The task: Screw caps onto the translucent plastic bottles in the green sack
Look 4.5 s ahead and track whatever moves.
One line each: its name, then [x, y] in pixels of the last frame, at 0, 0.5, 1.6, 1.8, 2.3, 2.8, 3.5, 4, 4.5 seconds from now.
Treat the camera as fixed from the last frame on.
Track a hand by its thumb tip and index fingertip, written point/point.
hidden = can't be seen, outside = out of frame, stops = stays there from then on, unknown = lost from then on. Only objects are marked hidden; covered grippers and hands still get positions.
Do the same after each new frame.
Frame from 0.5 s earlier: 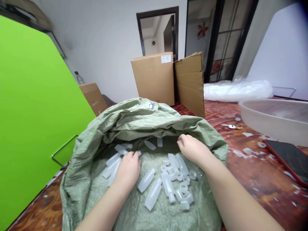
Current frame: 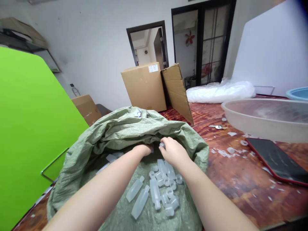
translucent plastic bottle: hidden hidden [135, 171] [133, 171] [135, 168] [130, 177] [134, 166] [136, 166] [121, 162]
translucent plastic bottle: hidden hidden [124, 169] [121, 168] [124, 170] [117, 171] [123, 165] [126, 167] [127, 170]
small translucent screw cap: [162, 145] [162, 145] [144, 160] [143, 163] [145, 165] [142, 174] [144, 163] [144, 163] [126, 158]
right hand: [162, 147]/[161, 143] [162, 147]/[164, 145] [142, 164]/[140, 158] [141, 168]/[139, 162] [139, 168]/[140, 165] [137, 180]/[135, 177] [139, 162]/[141, 165] [138, 163]/[142, 167] [156, 150]/[157, 150]

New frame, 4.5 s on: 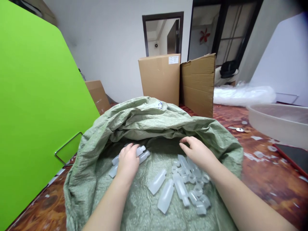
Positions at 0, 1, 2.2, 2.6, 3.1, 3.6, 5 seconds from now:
translucent plastic bottle: [154, 160] [161, 168] [154, 153] [153, 155] [159, 163] [159, 169] [157, 164]
small translucent screw cap: hidden hidden hidden hidden [179, 145] [165, 166] [163, 163]
left hand: [132, 157]/[137, 146] [163, 159]/[164, 168] [160, 155]/[157, 155] [160, 158]/[157, 157] [165, 166]/[162, 165] [164, 179]/[167, 173] [154, 170]/[159, 166]
right hand: [181, 144]/[180, 144] [167, 160]/[168, 161] [190, 152]/[185, 153] [210, 179]/[202, 172] [179, 146]/[175, 142] [169, 171]/[163, 167] [165, 167]/[161, 162]

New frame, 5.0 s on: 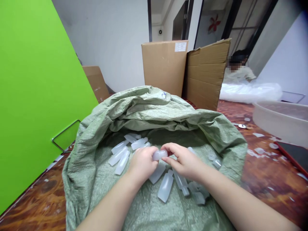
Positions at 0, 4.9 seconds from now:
translucent plastic bottle: [157, 172] [160, 149]
right hand: [166, 158]/[162, 153] [162, 149]/[167, 150]

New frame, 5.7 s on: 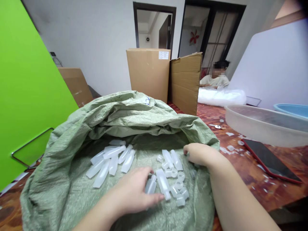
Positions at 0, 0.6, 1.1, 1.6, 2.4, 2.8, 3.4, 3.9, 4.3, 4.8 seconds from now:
translucent plastic bottle: [151, 185] [145, 165] [141, 170] [147, 166] [144, 166] [145, 165] [123, 147] [113, 153] stops
translucent plastic bottle: [163, 183] [163, 183] [163, 183] [163, 183] [163, 183] [163, 183] [163, 184] [164, 185] [159, 178] [142, 165]
small translucent screw cap: hidden [150, 152] [152, 155] [156, 158] [152, 163] [151, 163] [129, 142] [122, 149] stops
small translucent screw cap: hidden hidden hidden hidden hidden hidden hidden [159, 158] [157, 147] [148, 162]
left hand: [159, 191]/[154, 175] [151, 170]/[154, 163] [141, 157]/[148, 166] [145, 155]/[145, 171] [143, 154]/[139, 167] [141, 152]/[138, 166] [125, 144]/[123, 148] [151, 184]/[162, 182] [156, 183]/[162, 177] [150, 167]/[146, 167]
right hand: [191, 155]/[184, 152] [151, 156]/[146, 147] [155, 158]/[150, 151] [152, 153]/[157, 161] [150, 163]/[149, 159] [149, 165]/[147, 159] [159, 149]/[157, 145] [158, 160]/[158, 158] [155, 151]/[153, 144] [150, 167]/[145, 161]

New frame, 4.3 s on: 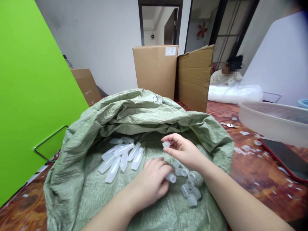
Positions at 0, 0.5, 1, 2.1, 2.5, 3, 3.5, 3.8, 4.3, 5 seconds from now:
translucent plastic bottle: [168, 176] [151, 162] [153, 165] [152, 162] [152, 162] [145, 152] hidden hidden hidden hidden
translucent plastic bottle: hidden hidden hidden hidden hidden hidden hidden [181, 155] [176, 150] [171, 145]
small translucent screw cap: [167, 144] [159, 159] [158, 164] [157, 162] [157, 162] [150, 151] hidden hidden hidden hidden
small translucent screw cap: hidden hidden hidden hidden hidden hidden hidden [179, 141] [181, 125] [179, 131]
left hand: [166, 181]/[172, 175] [160, 165]/[155, 164] [152, 170]/[155, 164] [150, 167]/[154, 154] [150, 168]/[156, 159] [142, 155]/[140, 145] [140, 149]/[137, 137] [153, 161]/[161, 153] [168, 152]/[181, 149] [165, 151]/[166, 146]
right hand: [165, 149]/[162, 142] [161, 165]/[156, 158] [158, 169]/[154, 163] [154, 165]/[154, 161] [155, 167]/[150, 161] [156, 159]/[152, 151] [185, 176]/[180, 172] [181, 147]/[181, 143] [180, 131]/[178, 123] [180, 135]/[177, 130]

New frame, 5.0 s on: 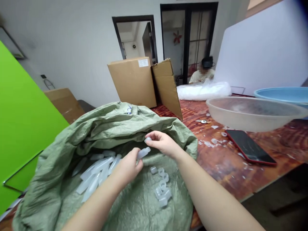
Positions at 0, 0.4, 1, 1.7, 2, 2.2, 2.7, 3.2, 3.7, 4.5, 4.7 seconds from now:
translucent plastic bottle: [142, 153] [132, 168] [122, 190] [133, 170] [134, 167] [133, 169] [138, 170] [102, 156] [102, 158] stops
small translucent screw cap: [148, 140] [138, 165] [128, 187] [136, 169] [135, 166] [133, 168] [117, 159] [104, 152] hidden hidden hidden
left hand: [140, 159]/[142, 154] [137, 172]/[134, 174] [121, 207]/[120, 206] [131, 175]/[132, 174] [131, 174]/[131, 173] [133, 174]/[133, 174] [136, 176]/[137, 177] [104, 159]/[94, 162] [133, 167]/[138, 156] [140, 174]/[142, 161] [138, 173]/[139, 156]
right hand: [147, 143]/[146, 139] [140, 169]/[134, 164] [132, 189]/[123, 192] [132, 169]/[135, 168] [131, 166]/[137, 167] [131, 166]/[137, 167] [132, 161]/[141, 169] [157, 155]/[163, 152] [150, 158]/[153, 147] [155, 159]/[151, 152] [149, 158]/[147, 151]

